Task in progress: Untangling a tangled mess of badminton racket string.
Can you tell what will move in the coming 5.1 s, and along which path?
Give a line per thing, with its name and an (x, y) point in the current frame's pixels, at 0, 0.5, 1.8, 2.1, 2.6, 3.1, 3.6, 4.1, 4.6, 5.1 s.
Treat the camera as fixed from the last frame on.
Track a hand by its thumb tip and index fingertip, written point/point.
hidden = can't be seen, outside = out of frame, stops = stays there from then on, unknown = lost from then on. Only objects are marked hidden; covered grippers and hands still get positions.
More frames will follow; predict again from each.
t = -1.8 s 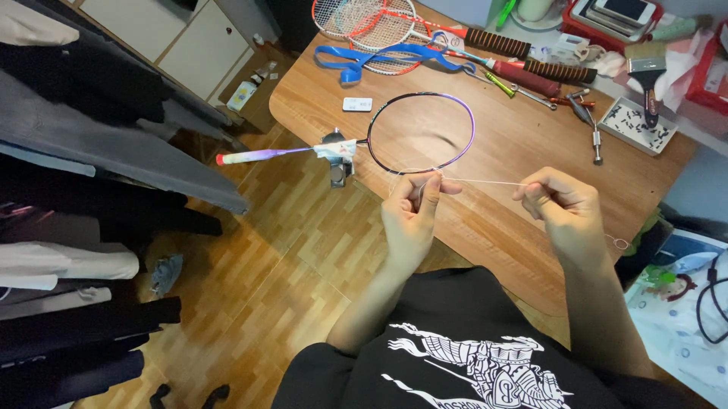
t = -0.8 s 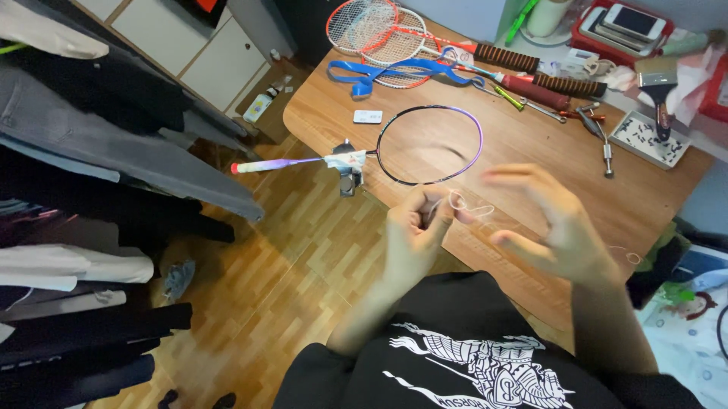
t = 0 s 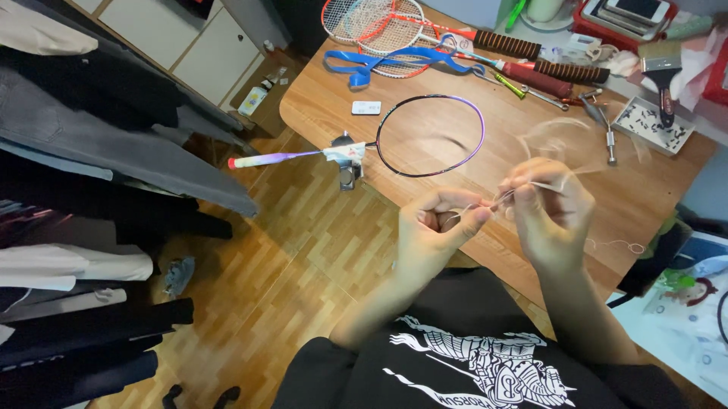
tangled white racket string: (514, 191) (558, 209) (566, 214) (563, 209) (573, 216) (561, 208) (551, 209) stops
left hand: (481, 215)/(477, 199) (486, 221)/(486, 207) (496, 228)/(496, 224) (495, 229)/(497, 223) (500, 234)/(504, 224) (502, 230)/(497, 225) (498, 241)/(491, 229) (494, 242)/(494, 228) (496, 241)/(490, 231) (492, 236)/(486, 228)
right hand: (524, 189)/(518, 182) (519, 209)/(531, 205) (512, 221)/(521, 216) (511, 224)/(515, 217) (513, 225)/(525, 213) (515, 225)/(520, 214) (508, 234)/(517, 221) (508, 234)/(515, 219) (505, 235)/(515, 228) (504, 232)/(512, 225)

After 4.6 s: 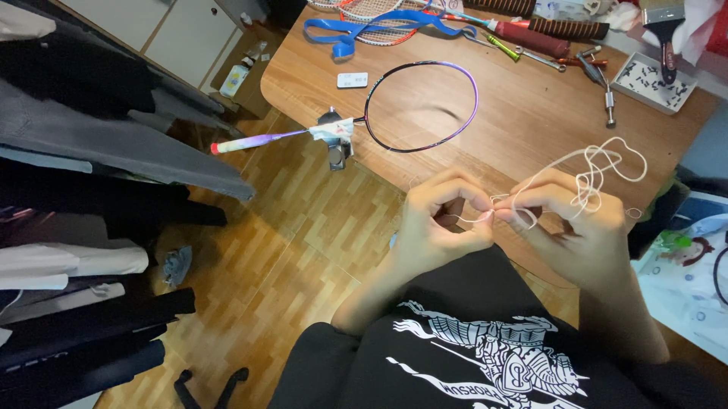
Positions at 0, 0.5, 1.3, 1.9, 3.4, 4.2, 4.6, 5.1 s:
tangled white racket string: (552, 191) (549, 188) (536, 187) (474, 188) (469, 201) (498, 197) stops
left hand: (490, 222)/(484, 212) (486, 217)/(479, 209) (489, 221)/(481, 213) (477, 196)/(475, 203) (475, 225)/(503, 217) (493, 214)/(505, 199) (487, 209)/(502, 205) (492, 216)/(500, 209)
right hand: (499, 215)/(509, 207) (499, 212)/(507, 204) (497, 214)/(500, 203) (492, 235)/(494, 207) (503, 204)/(504, 192) (502, 212)/(523, 202) (498, 212)/(513, 202) (505, 212)/(518, 206)

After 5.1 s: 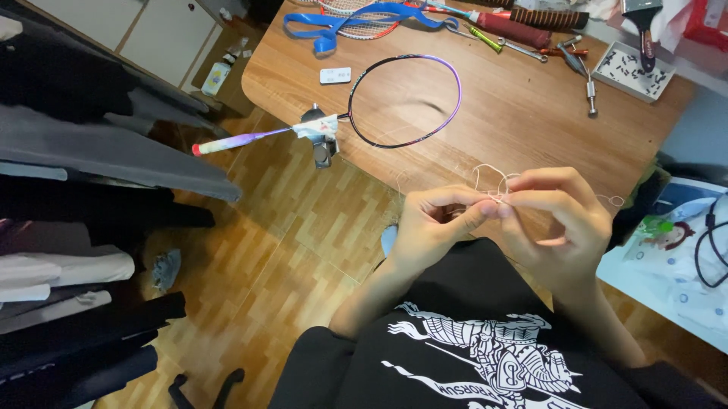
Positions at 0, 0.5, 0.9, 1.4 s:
tangled white racket string: (494, 191) (481, 198) (507, 183) (540, 200)
left hand: (485, 210)/(493, 202) (470, 194)/(486, 190) (447, 179)/(480, 168) (501, 210)/(526, 197)
right hand: (498, 205)/(511, 198) (487, 215)/(489, 200) (592, 166)/(587, 175) (644, 152)/(621, 160)

